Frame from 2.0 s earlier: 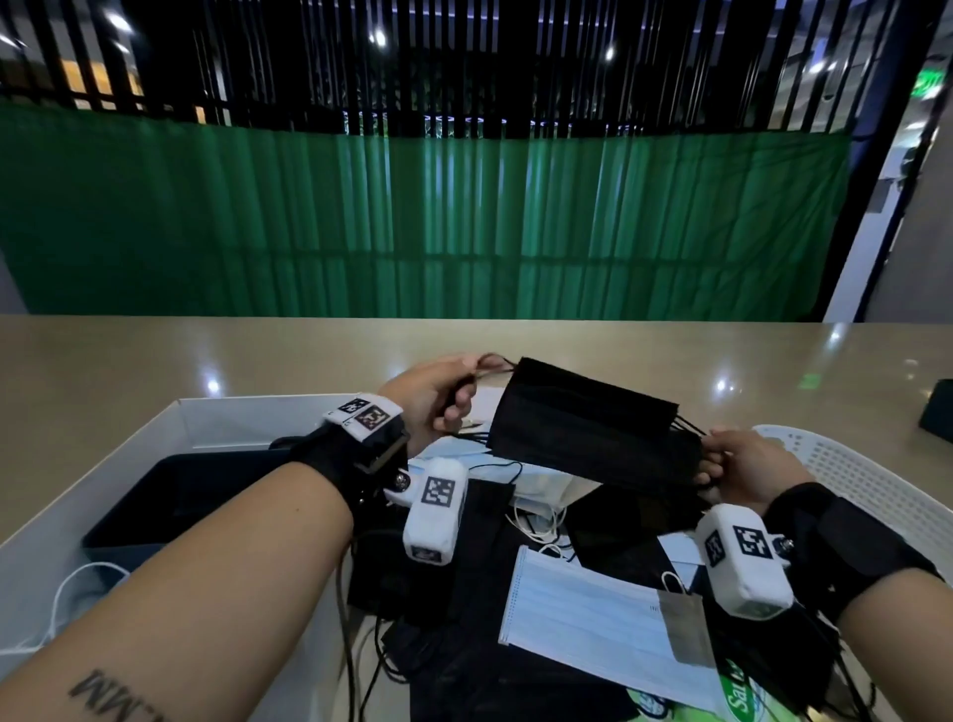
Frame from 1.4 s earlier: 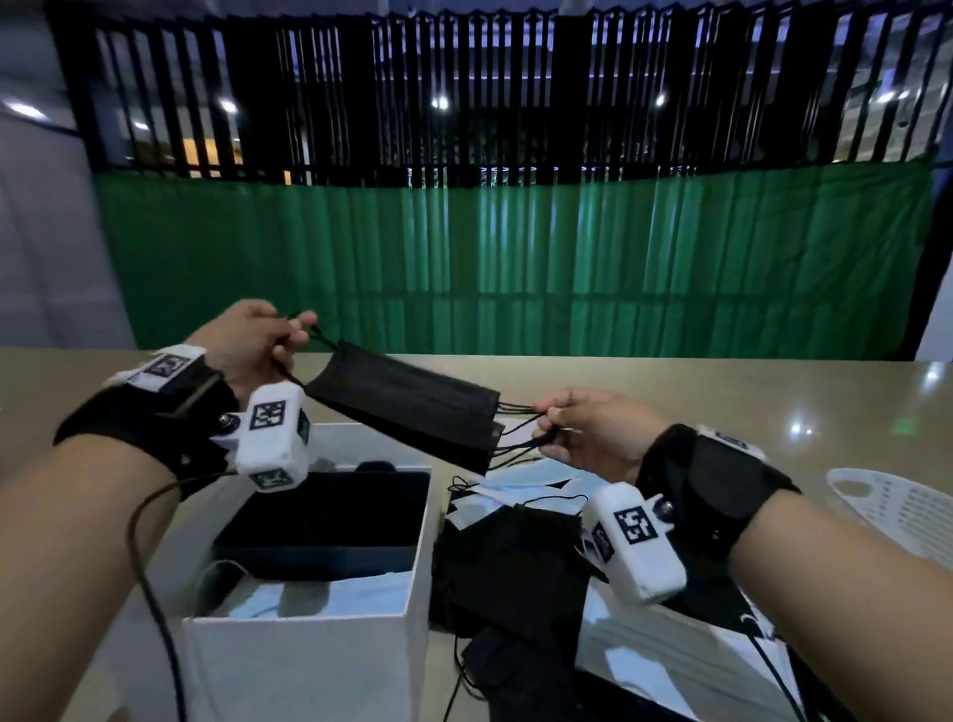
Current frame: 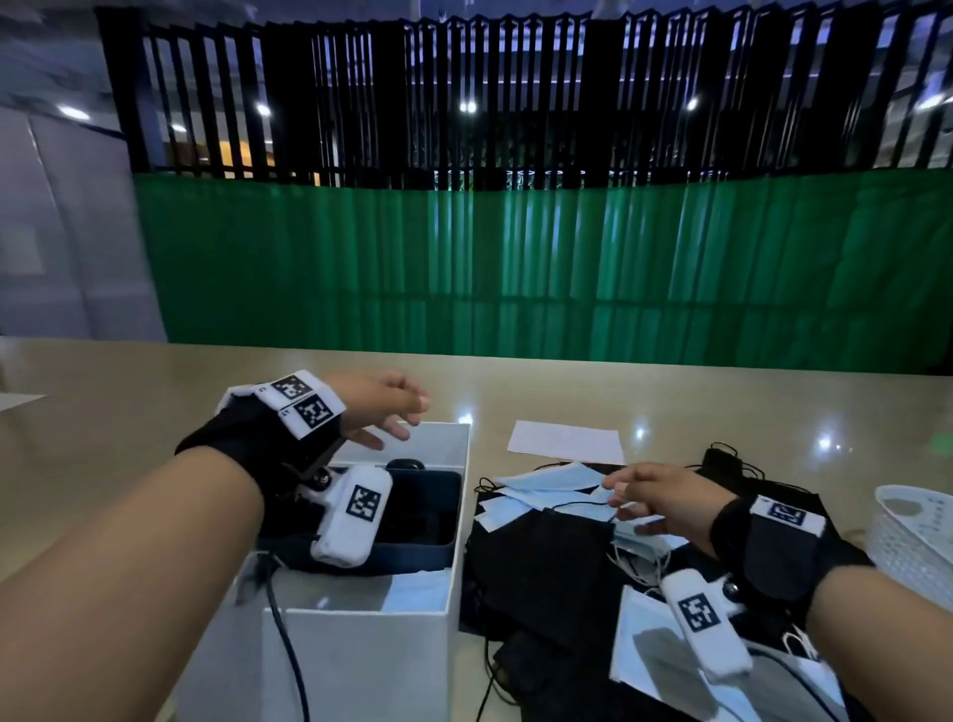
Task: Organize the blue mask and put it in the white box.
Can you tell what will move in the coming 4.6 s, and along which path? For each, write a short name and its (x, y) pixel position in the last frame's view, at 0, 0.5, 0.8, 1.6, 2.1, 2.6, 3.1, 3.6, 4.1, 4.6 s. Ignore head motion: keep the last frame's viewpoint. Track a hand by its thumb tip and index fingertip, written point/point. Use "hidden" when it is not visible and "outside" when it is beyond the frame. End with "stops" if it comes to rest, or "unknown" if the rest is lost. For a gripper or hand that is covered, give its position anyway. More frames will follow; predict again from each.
stack of blue face masks: (633, 529) (633, 529) (633, 529) (777, 499) (777, 469) (751, 527) (751, 516) (687, 428) (625, 409) (647, 477)
single blue face mask: (700, 662) (700, 662) (700, 662) (700, 662) (700, 662) (700, 662) (700, 662) (700, 662) (714, 674) (734, 630)
left hand: (425, 403)/(426, 405) (611, 471)/(596, 477) (586, 505)/(557, 509) (642, 544)/(639, 531) (630, 459)/(626, 467) (635, 550)/(628, 537) (671, 528)/(661, 529) (605, 434)/(601, 439) (551, 381)/(555, 388) (589, 440)/(589, 446)
right hand: (616, 488)/(603, 491) (736, 574)/(735, 586) (748, 641)/(753, 633) (744, 662)/(748, 642) (742, 662)/(737, 629) (743, 661)/(741, 635) (744, 662)/(746, 639) (745, 661)/(744, 638) (745, 660)/(764, 642) (785, 620)/(804, 613)

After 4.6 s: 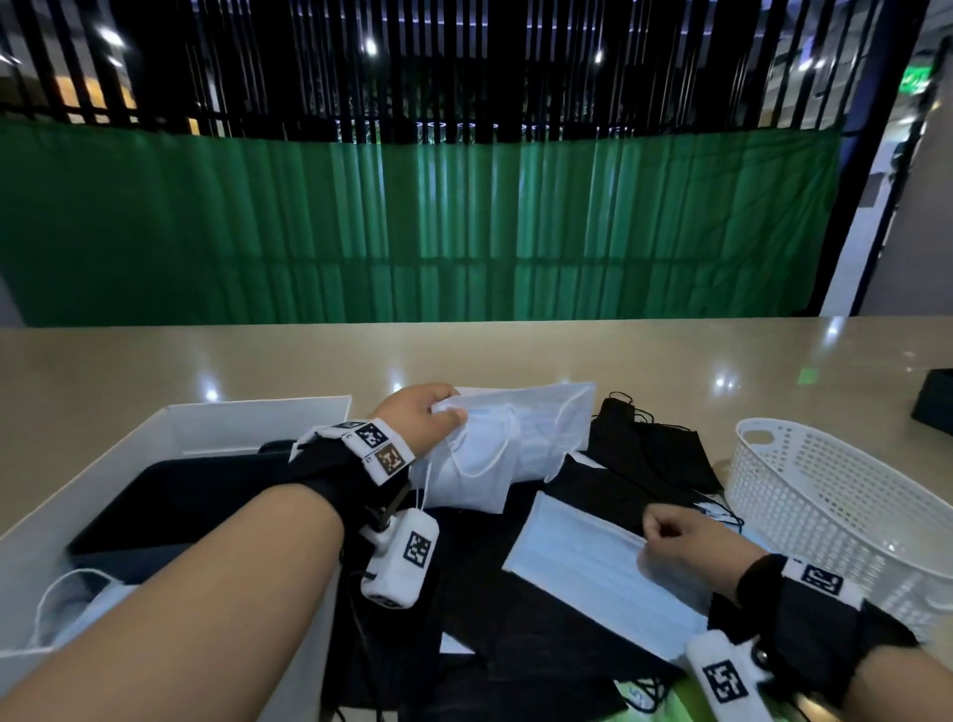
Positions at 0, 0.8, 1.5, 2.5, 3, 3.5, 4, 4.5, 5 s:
stack of blue face masks: (503, 439) (525, 563) (525, 563) (515, 547) (494, 543) (514, 450) (499, 448) (486, 477) (464, 452)
single blue face mask: (603, 573) (688, 434) (479, 412) (459, 428) (456, 427) hidden hidden hidden hidden
left hand: (464, 403)/(464, 409) (508, 438)/(500, 466) (463, 402)/(471, 388) (433, 422)/(463, 398) (433, 415)/(461, 399) (464, 424)/(480, 410) (472, 409)/(466, 402) (495, 440)/(459, 369) (466, 385)/(458, 375)
right hand: (649, 556)/(663, 548) (721, 465)/(698, 443) (536, 454)/(538, 441) (560, 452)/(556, 470) (503, 489)/(536, 474) (559, 392)/(552, 399) (546, 356)/(524, 367) (510, 389)/(495, 387) (501, 419)/(507, 409)

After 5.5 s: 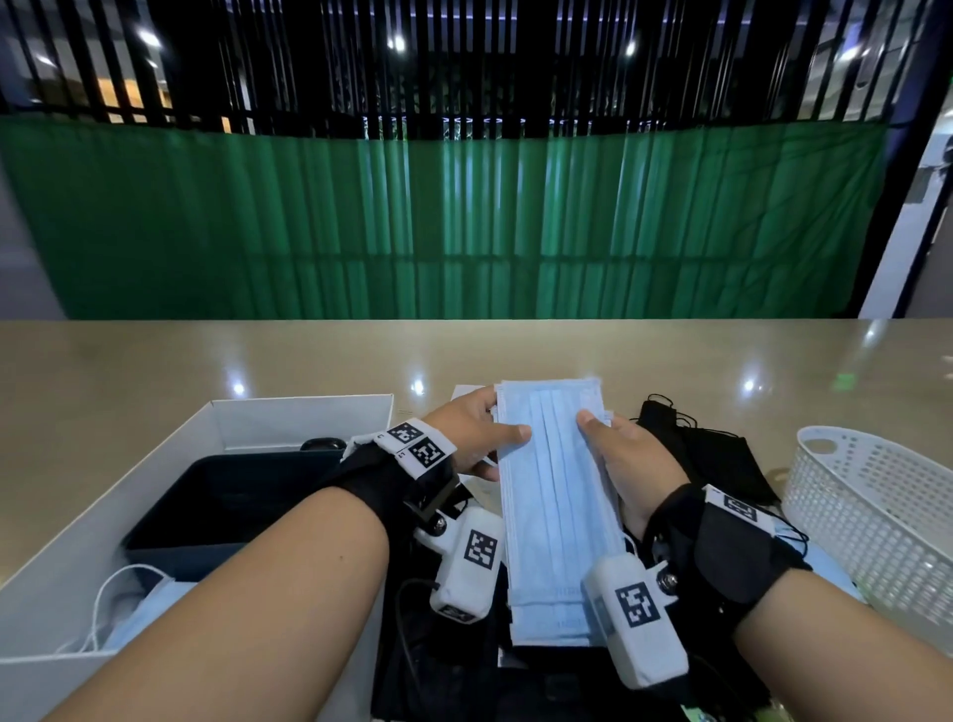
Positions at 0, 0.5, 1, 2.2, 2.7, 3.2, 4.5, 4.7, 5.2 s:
stack of blue face masks: (557, 506) (550, 488) (545, 461) (460, 355) (470, 366) (474, 369) (566, 459) (539, 461) (570, 473)
left hand: (530, 428)/(529, 404) (551, 502)/(555, 474) (538, 417)/(529, 417) (458, 342)/(458, 366) (465, 347)/(461, 367) (464, 348)/(462, 369) (545, 425)/(534, 451) (526, 417)/(516, 445) (523, 446)/(534, 444)
right hand: (575, 409)/(555, 417) (549, 420)/(560, 402) (547, 466)/(535, 464) (561, 525)/(589, 537) (585, 579)/(609, 562) (600, 549)/(582, 544) (597, 459)/(583, 429) (636, 442)/(614, 405) (601, 487)/(578, 457)

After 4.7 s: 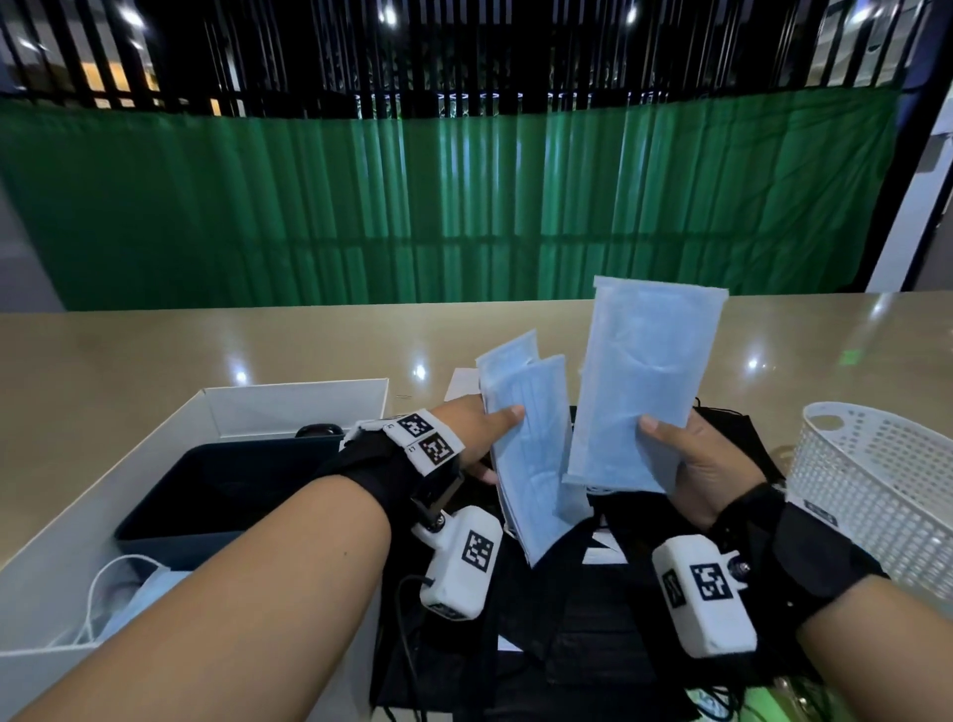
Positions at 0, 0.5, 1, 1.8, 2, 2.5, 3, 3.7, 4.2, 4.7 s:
stack of blue face masks: (536, 444) (569, 456) (609, 456) (643, 460) (619, 466) (619, 487) (604, 480) (609, 480) (617, 478) (570, 402)
left hand: (522, 399)/(513, 427) (520, 429)/(530, 426) (626, 451)/(614, 411) (621, 494)/(621, 452) (613, 496)/(601, 436) (586, 506)/(575, 496) (596, 495)/(605, 490) (638, 498)/(612, 454) (613, 490)/(607, 472) (583, 398)/(581, 395)
right hand: (635, 422)/(613, 385) (598, 469)/(577, 439) (630, 497)/(595, 455) (650, 449)/(655, 425) (626, 463)/(633, 425) (655, 437)/(647, 353) (633, 462)/(616, 373) (626, 465)/(623, 414) (638, 486)/(625, 436) (631, 471)/(601, 440)

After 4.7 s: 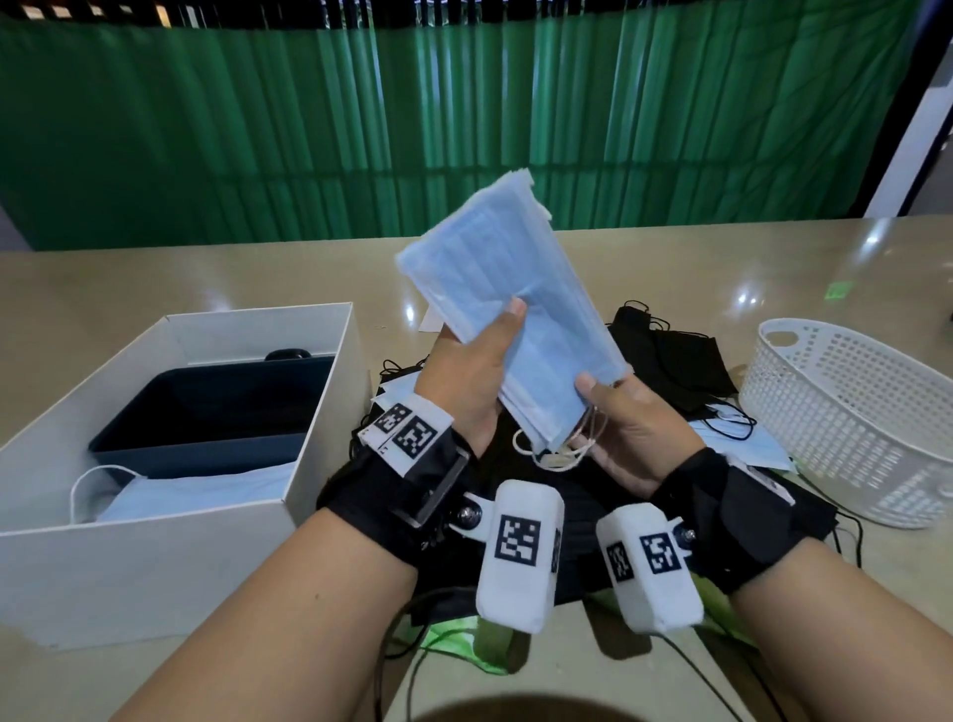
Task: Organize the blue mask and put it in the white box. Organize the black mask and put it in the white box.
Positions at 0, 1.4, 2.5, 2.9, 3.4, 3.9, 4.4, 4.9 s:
stack of blue face masks: (514, 310) (52, 397) (166, 457) (176, 473) (190, 484) stops
left hand: (526, 305)/(526, 303) outside (103, 490)/(115, 432) (62, 495)/(58, 440) (166, 437)/(140, 459) (407, 312)/(406, 316) (499, 422)/(464, 397) (455, 455)/(396, 408)
right hand: (572, 375)/(552, 350) (182, 504)/(160, 477) (195, 504)/(186, 483) (196, 506)/(255, 517) (206, 506)/(204, 478) (528, 397)/(532, 389) (605, 432)/(623, 424) (619, 451)/(654, 416)

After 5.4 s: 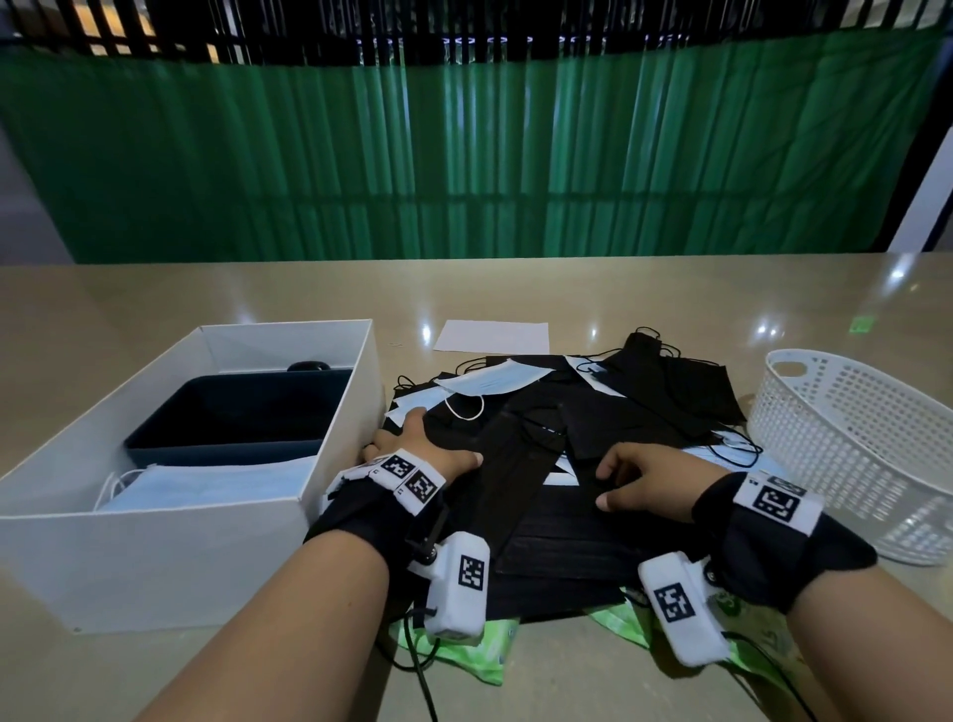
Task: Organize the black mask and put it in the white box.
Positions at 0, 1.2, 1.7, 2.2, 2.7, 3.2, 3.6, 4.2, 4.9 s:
stack of black face masks: (509, 473) (516, 477) (520, 481) (519, 381) (518, 397) (558, 413) (526, 399) (494, 397) (484, 403)
left hand: (484, 460)/(417, 411) (495, 447)/(484, 442) (508, 457)/(492, 433) (503, 359)/(514, 360) (498, 355)/(508, 349) (516, 364)/(531, 359) (494, 378)/(504, 371) (489, 366)/(476, 356) (492, 370)/(463, 327)
right hand: (592, 505)/(599, 482) (587, 525)/(595, 490) (586, 524)/(593, 489) (587, 524)/(599, 501) (597, 505)/(609, 499) (634, 412)/(619, 362) (545, 397)/(513, 393) (584, 428)/(596, 402) (594, 426)/(583, 412)

